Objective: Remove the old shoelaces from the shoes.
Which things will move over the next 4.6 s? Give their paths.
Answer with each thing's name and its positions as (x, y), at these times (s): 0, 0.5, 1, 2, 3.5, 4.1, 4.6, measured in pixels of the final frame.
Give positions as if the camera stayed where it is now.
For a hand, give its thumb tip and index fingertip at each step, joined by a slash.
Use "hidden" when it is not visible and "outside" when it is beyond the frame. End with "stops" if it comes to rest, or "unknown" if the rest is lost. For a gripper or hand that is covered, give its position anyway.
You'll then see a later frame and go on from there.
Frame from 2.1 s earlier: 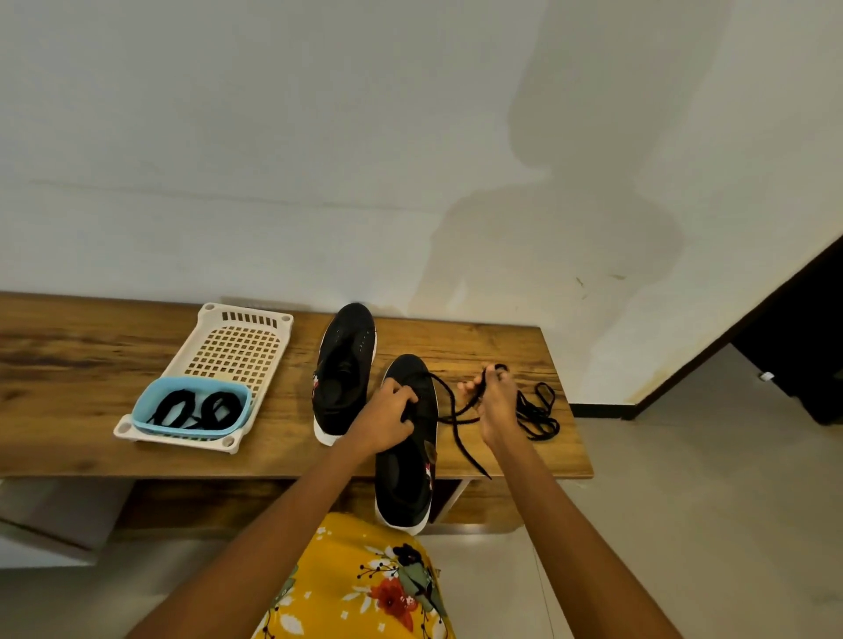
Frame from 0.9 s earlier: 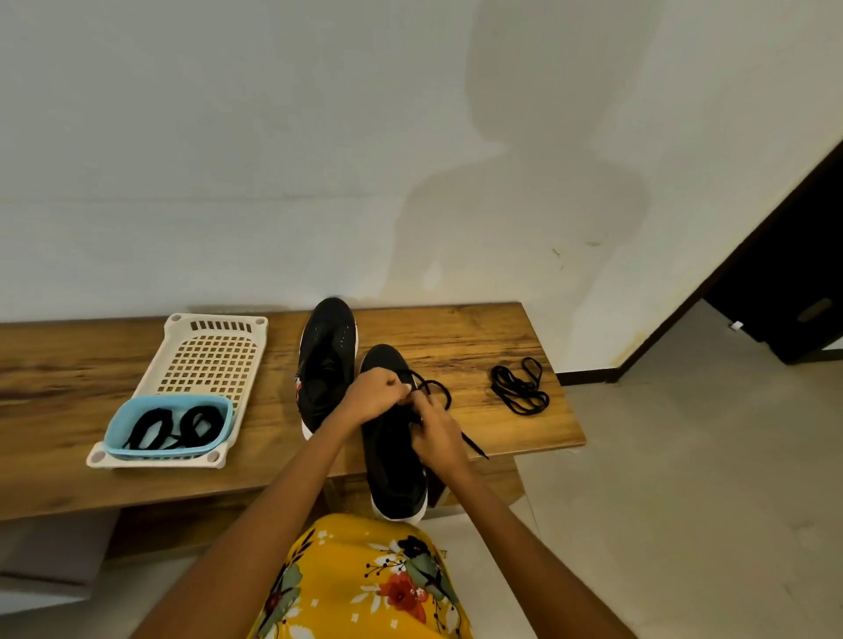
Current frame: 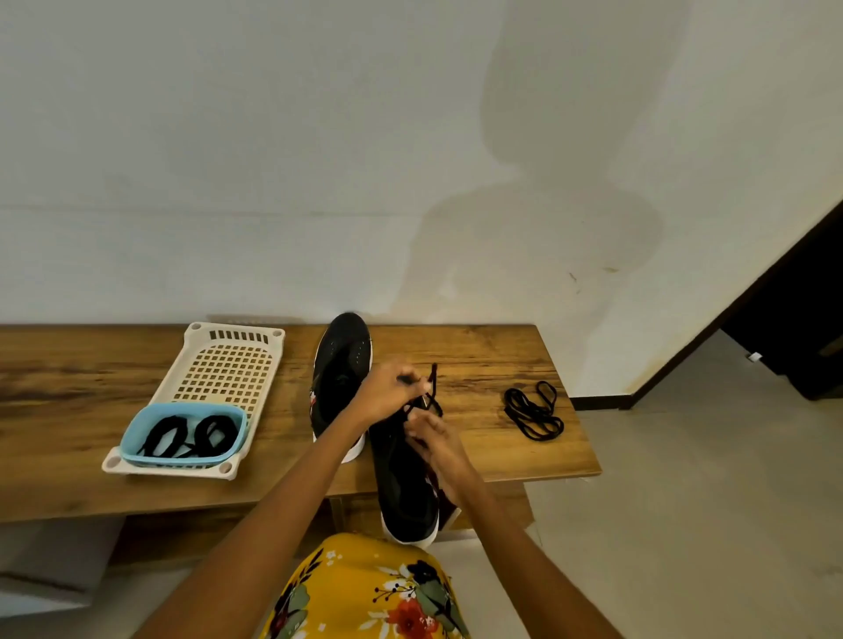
black shoelace: (432, 393) (422, 393) (445, 400) (434, 402) (374, 353) (408, 368) (384, 362)
left hand: (428, 386)/(426, 393) (404, 384)/(399, 411) (409, 424)/(413, 421) (405, 410)/(399, 406) (407, 416)/(414, 405) (388, 421)/(394, 404) (382, 426)/(395, 407)
right hand: (411, 415)/(402, 413) (411, 399)/(406, 410) (474, 343)/(466, 343) (431, 431)/(434, 417) (381, 329)/(384, 333) (424, 391)/(433, 380) (406, 403)/(414, 393)

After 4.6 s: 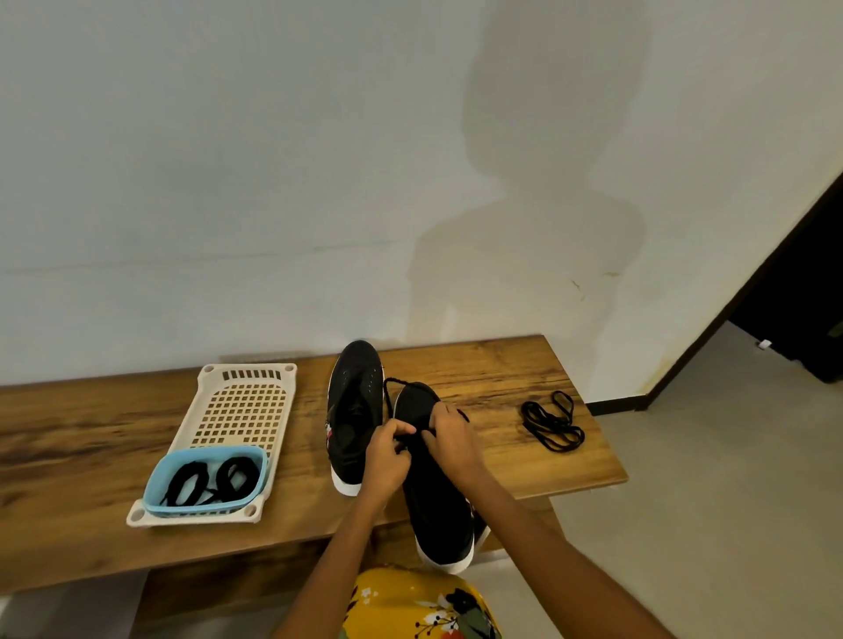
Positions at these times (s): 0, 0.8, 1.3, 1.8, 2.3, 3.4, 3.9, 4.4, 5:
black shoelace: (399, 387) (445, 430) (414, 388) (409, 406) (405, 386) (404, 391) (460, 412) (456, 397) (472, 381)
left hand: (403, 452)/(415, 432) (424, 423)/(422, 424) (407, 416)/(413, 415) (431, 419)/(429, 433) (420, 401)/(431, 403) (445, 461)/(419, 407) (408, 445)/(402, 400) (456, 387)/(450, 391) (433, 439)/(437, 423)
right hand: (425, 426)/(432, 415) (442, 447)/(442, 428) (427, 429)/(425, 424) (400, 372)/(401, 360) (414, 389)/(416, 399) (442, 433)/(432, 414) (481, 405)/(466, 421) (425, 435)/(419, 424) (490, 342)/(481, 342)

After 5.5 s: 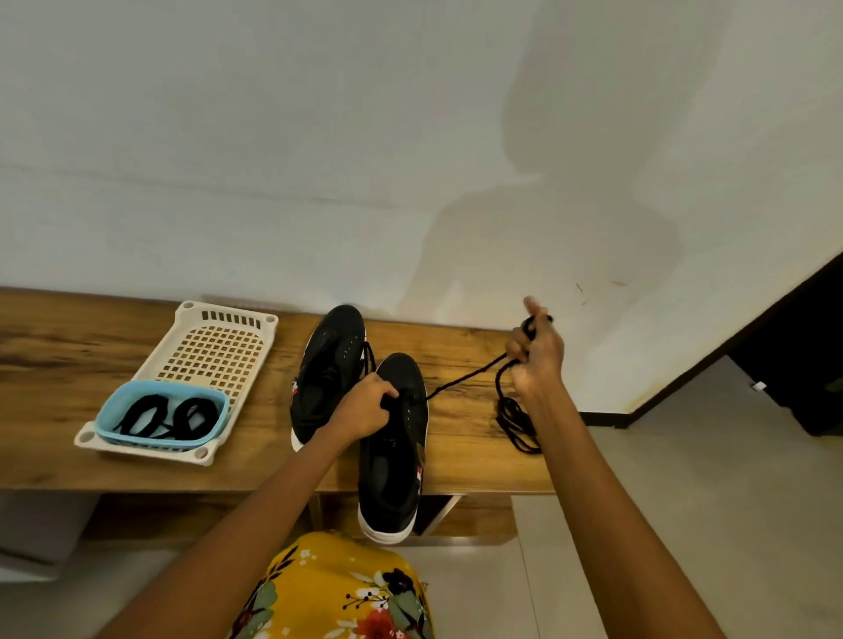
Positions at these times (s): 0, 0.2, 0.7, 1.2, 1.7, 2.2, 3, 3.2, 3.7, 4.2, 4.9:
black shoelace: (487, 368) (467, 402) (441, 410) (415, 388) (416, 386) (417, 375) (443, 397) (446, 397) (445, 425) (440, 468) (440, 440)
left hand: (383, 410)/(398, 391) (390, 399)/(394, 393) (406, 377)/(402, 392) (396, 359)/(398, 386) (409, 371)/(406, 374) (399, 363)/(386, 398) (378, 398)/(391, 385) (377, 401)/(390, 390) (385, 376)/(379, 388) (388, 383)/(381, 380) (388, 380)/(395, 385)
right hand: (542, 310)/(522, 303) (470, 352)/(454, 357) (387, 415)/(388, 409) (394, 384)/(392, 398) (393, 401)/(390, 389) (408, 370)/(398, 383) (515, 336)/(509, 328) (524, 340)/(513, 331) (466, 409)/(462, 424) (396, 392)/(398, 392) (387, 349)/(386, 354)

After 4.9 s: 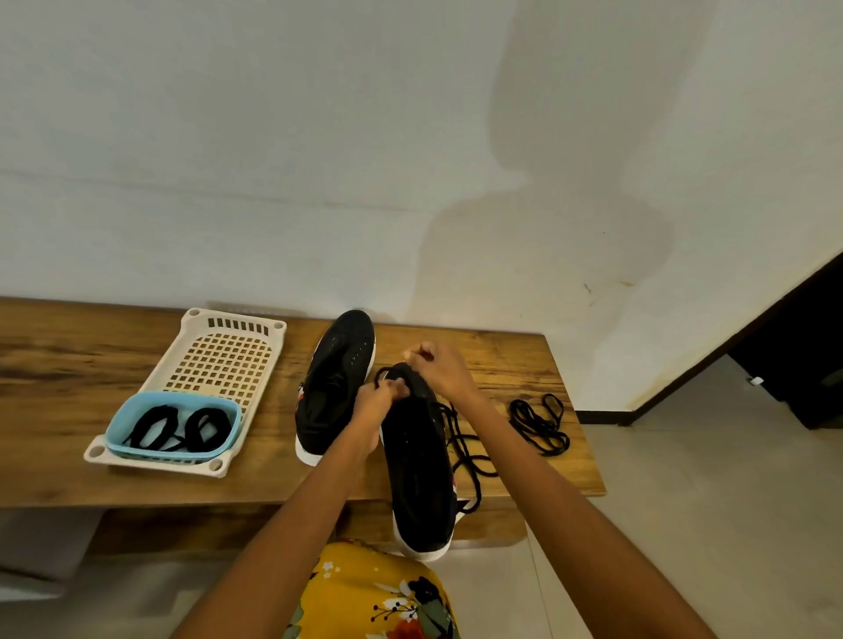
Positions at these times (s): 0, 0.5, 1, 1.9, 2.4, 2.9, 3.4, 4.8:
black shoelace: (458, 445) (461, 458) (446, 409) (446, 405) (420, 398) (386, 380) (384, 380) (466, 416)
left hand: (403, 386)/(410, 391) (390, 386)/(406, 385) (423, 399)/(430, 403) (430, 399)/(438, 397) (398, 381)/(407, 382) (421, 426)/(398, 396) (383, 420)/(374, 399) (428, 398)/(427, 401)
right hand: (403, 354)/(401, 359) (418, 412)/(416, 413) (403, 297)/(397, 308) (412, 338)/(412, 348) (421, 403)/(421, 396) (434, 419)/(422, 398) (423, 380)/(435, 379) (423, 403)/(420, 406)

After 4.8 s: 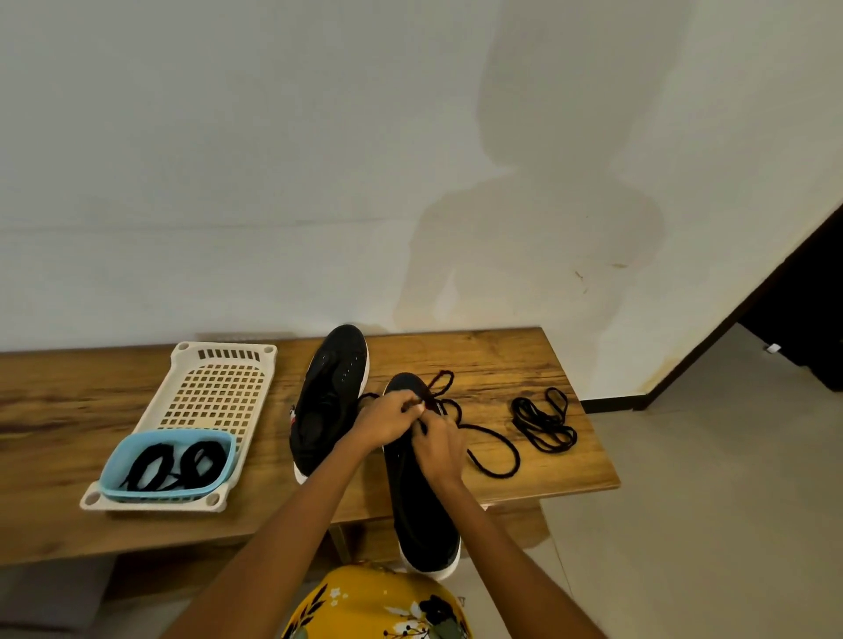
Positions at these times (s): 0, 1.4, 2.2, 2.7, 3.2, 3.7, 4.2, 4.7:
black shoelace: (464, 422) (450, 413) (456, 408) (459, 407) (465, 397) (459, 392) (443, 391) (452, 399)
left hand: (422, 408)/(422, 411) (419, 413)/(419, 420) (369, 432)/(377, 409) (406, 409)/(398, 412) (407, 410)/(405, 417) (403, 417)/(408, 401) (403, 394)/(401, 388) (398, 387)/(398, 399)
right hand: (419, 414)/(417, 416) (391, 421)/(390, 426) (523, 370)/(508, 365) (482, 412)/(476, 406) (427, 420)/(426, 416) (480, 315)/(472, 315) (422, 426)/(425, 411) (423, 419)/(426, 425)

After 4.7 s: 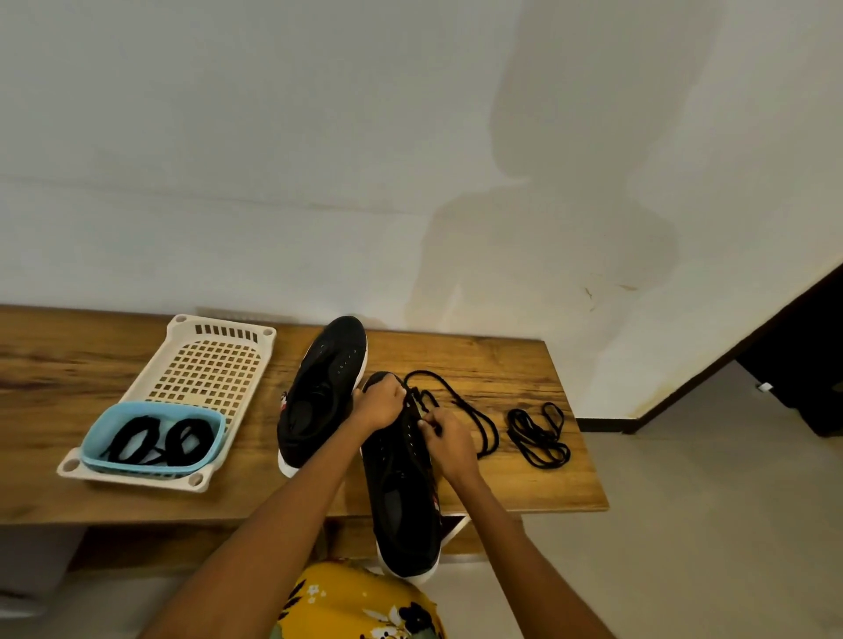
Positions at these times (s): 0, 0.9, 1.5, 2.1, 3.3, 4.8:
black sneaker with white sole: (400, 478) (396, 475) (399, 476) (399, 478) (399, 478) (380, 449)
black shoelace: (450, 403) (405, 390) (455, 398) (427, 403) (453, 403) hidden
left hand: (397, 385)/(396, 397) (346, 306)/(353, 291) (406, 429)/(414, 404) (407, 426)/(409, 399) (406, 427)/(407, 402) unknown
right hand: (419, 420)/(422, 427) (425, 417)/(427, 418) (521, 353)/(512, 349) (413, 420)/(417, 416) (462, 370)/(464, 375) unknown

